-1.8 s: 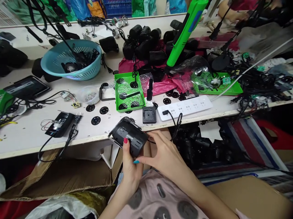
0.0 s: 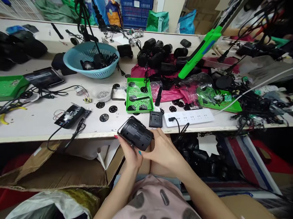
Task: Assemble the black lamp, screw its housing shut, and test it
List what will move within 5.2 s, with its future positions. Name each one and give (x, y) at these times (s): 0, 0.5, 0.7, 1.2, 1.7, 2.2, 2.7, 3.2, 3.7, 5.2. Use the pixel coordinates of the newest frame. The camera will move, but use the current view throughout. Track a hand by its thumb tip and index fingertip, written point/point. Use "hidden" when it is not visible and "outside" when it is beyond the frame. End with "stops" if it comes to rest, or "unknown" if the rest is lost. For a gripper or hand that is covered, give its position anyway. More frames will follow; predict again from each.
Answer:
black projector lamp: (136, 134) (140, 136) (138, 135) (137, 133) (137, 133) (138, 133) (138, 134) (144, 132) (142, 134) (139, 127)
left hand: (116, 135)/(130, 126) (122, 137)/(132, 128) (121, 135)/(134, 127) (122, 135)/(136, 127) (118, 134)/(134, 126) stops
right hand: (143, 151)/(146, 134) (145, 152)/(147, 141) (142, 151)/(145, 141) (141, 150)/(143, 137) (139, 150)/(142, 135) (140, 151)/(143, 134) (140, 151)/(142, 135) (142, 151)/(147, 140) (140, 154)/(144, 138) (139, 146)/(141, 124)

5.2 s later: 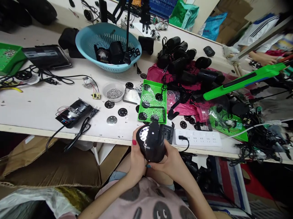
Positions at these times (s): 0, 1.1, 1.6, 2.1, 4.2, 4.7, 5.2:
black projector lamp: (152, 142) (162, 139) (166, 141) (165, 143) (163, 149) (162, 148) (167, 144)
right hand: (149, 164)/(154, 139) (152, 160)/(159, 137) (156, 164)/(159, 146) (154, 164)/(157, 155) unknown

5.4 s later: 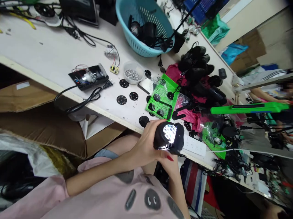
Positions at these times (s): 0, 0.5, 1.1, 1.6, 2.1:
black projector lamp: (168, 137) (159, 129) (157, 129) (155, 129) (161, 132)
left hand: (176, 159)/(167, 121) (168, 141)/(154, 114) (165, 133)/(153, 114) (160, 134)/(150, 114) (150, 140)/(158, 107)
right hand: (154, 148)/(157, 140) (154, 144)/(161, 127) (153, 141)/(164, 128) (158, 143)/(171, 128) (163, 149)/(174, 138)

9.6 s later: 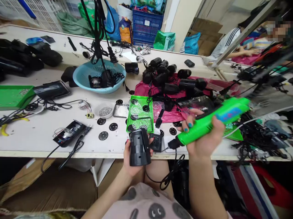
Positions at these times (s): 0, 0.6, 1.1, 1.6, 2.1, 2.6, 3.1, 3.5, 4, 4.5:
black projector lamp: (139, 147) (143, 150) (142, 151) (146, 152) (145, 153) (150, 144) (154, 149) (154, 149) (153, 149) (154, 170)
green electric screwdriver: (212, 123) (233, 145) (236, 147) (239, 153) (231, 149) (259, 184) outside hidden outside (234, 170)
left hand: (132, 137)/(147, 136) (137, 139)/(152, 138) (136, 140)/(151, 140) (140, 143)/(153, 143) (139, 142)/(153, 143) (156, 155)/(146, 133) (158, 162)/(149, 134) (157, 162)/(150, 134) (156, 161)/(147, 134) (151, 175)/(156, 155)
right hand: (215, 115)/(194, 111) (256, 145)/(214, 133) (262, 155)/(213, 136) (287, 168)/(214, 147) (267, 161)/(203, 145) outside/(244, 160) outside outside outside (253, 185)/(203, 137)

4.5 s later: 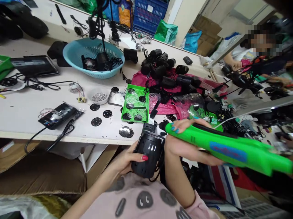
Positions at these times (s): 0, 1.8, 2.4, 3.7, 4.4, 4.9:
black projector lamp: (147, 153) (142, 146) (139, 141) (137, 138) (136, 137) (117, 159)
green electric screwdriver: (220, 146) (213, 147) (214, 166) (209, 154) (199, 117) (204, 94)
left hand: (145, 157)/(149, 141) (143, 146)/(144, 134) (141, 141)/(142, 132) (139, 138)/(136, 126) (138, 137)/(132, 125) (113, 153)/(117, 147)
right hand: (233, 156)/(197, 120) (239, 166)/(187, 133) (256, 194)/(193, 147) (231, 171)/(178, 144) (224, 119)/(190, 111) (173, 122)/(176, 121)

